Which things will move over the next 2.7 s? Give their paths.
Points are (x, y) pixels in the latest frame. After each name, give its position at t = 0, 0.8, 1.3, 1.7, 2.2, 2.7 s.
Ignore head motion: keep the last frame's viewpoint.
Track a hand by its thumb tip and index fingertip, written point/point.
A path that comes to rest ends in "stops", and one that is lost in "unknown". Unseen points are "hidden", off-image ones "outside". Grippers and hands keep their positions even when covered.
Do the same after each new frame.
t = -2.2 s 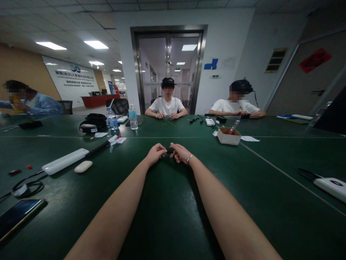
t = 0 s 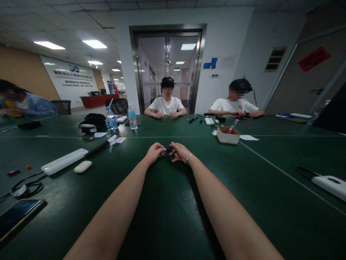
right hand: (171, 144)/(170, 146) (171, 145)/(171, 146) (170, 148)/(170, 147) (171, 148)/(170, 147) (171, 149)/(169, 148) (170, 151)/(170, 148)

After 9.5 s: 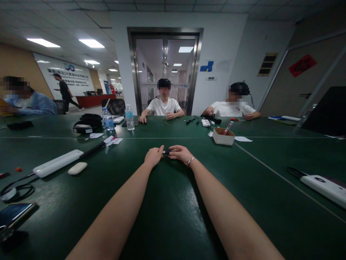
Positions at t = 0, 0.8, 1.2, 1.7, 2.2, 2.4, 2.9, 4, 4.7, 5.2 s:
left hand: (164, 146)/(163, 157) (165, 147)/(164, 155) (166, 149)/(164, 151) (167, 152)/(166, 152) (166, 148)/(165, 156) (165, 148)/(164, 157) (164, 147)/(163, 157) (164, 147)/(164, 155) (164, 148)/(164, 149) (163, 148)/(164, 148)

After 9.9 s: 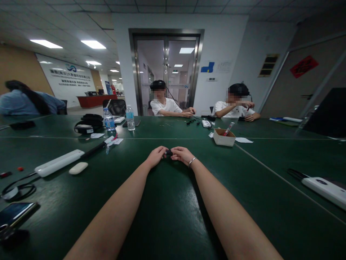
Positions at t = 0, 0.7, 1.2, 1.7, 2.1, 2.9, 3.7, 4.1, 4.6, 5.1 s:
right hand: (171, 151)/(172, 151) (171, 154)/(171, 148) (170, 150)/(170, 149) (170, 147)/(170, 150) (171, 150)/(170, 148) (171, 149)/(170, 149) (171, 148)/(172, 146) (171, 149)/(171, 148) (170, 153)/(173, 143) (171, 151)/(173, 145)

